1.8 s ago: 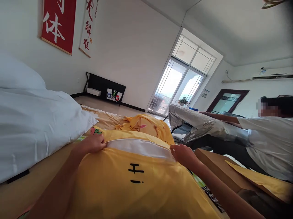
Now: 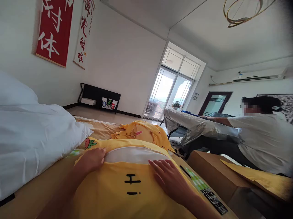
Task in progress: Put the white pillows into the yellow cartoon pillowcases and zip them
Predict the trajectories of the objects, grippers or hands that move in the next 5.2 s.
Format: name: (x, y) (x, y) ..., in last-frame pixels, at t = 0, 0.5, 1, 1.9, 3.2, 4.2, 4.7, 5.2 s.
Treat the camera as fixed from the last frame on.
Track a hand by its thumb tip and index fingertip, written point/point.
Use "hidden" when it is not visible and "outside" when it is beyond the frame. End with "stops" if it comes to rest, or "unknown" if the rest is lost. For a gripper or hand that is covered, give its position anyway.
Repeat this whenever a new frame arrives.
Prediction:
white pillow in yellow cartoon pillowcase: (130, 181) (136, 187) (144, 186) (131, 172) (136, 176) (139, 175) stops
left hand: (102, 156)/(104, 158) (138, 170)/(130, 175) (143, 159)/(140, 157) (165, 165)/(164, 168) (175, 168)/(172, 171) (176, 166)/(177, 166) (179, 168)/(181, 173) (178, 170)/(180, 171)
right hand: (157, 173)/(150, 162) (186, 185)/(182, 186) (185, 170)/(181, 171) (172, 160)/(172, 162) (177, 169)/(183, 173) (182, 169)/(181, 170) (183, 171)/(182, 172) (183, 170)/(183, 172)

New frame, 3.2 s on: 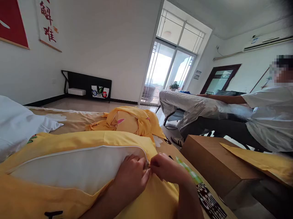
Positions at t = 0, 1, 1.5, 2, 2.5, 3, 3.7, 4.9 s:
white pillow in yellow cartoon pillowcase: (78, 192) (78, 192) (79, 193) (79, 193) (79, 194) (82, 193) (84, 196) (94, 211)
left hand: (149, 169)/(146, 172) (149, 168)/(152, 166) (152, 171)/(156, 178) (151, 173)/(154, 174) (152, 170)/(153, 176) (147, 165)/(150, 170) (155, 163)/(153, 169) (121, 165)/(115, 166)
right hand: (153, 169)/(159, 176) (158, 171)/(156, 173) (160, 173)/(157, 176) (159, 172)/(158, 177) (157, 173)/(155, 177) (153, 170)/(153, 171) (157, 165)/(158, 166) (155, 173)/(156, 175)

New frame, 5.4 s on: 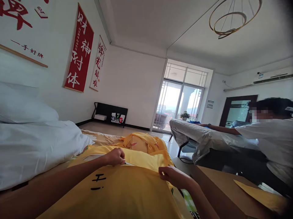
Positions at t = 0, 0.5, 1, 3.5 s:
white pillow in yellow cartoon pillowcase: (114, 186) (109, 186) (104, 185) (108, 187)
left hand: (123, 162)/(121, 164) (100, 158)/(96, 159) (76, 153)/(74, 155) (62, 123)/(70, 126)
right hand: (164, 178)/(163, 180) (161, 176)/(160, 177) (161, 177)/(161, 178) (190, 145)/(192, 139)

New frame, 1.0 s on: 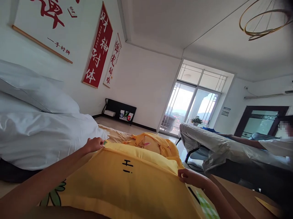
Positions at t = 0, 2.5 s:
white pillow in yellow cartoon pillowcase: (128, 179) (141, 183)
left hand: (102, 146)/(100, 148) (97, 118)/(102, 121)
right hand: (182, 181)/(182, 182) (223, 155)/(223, 149)

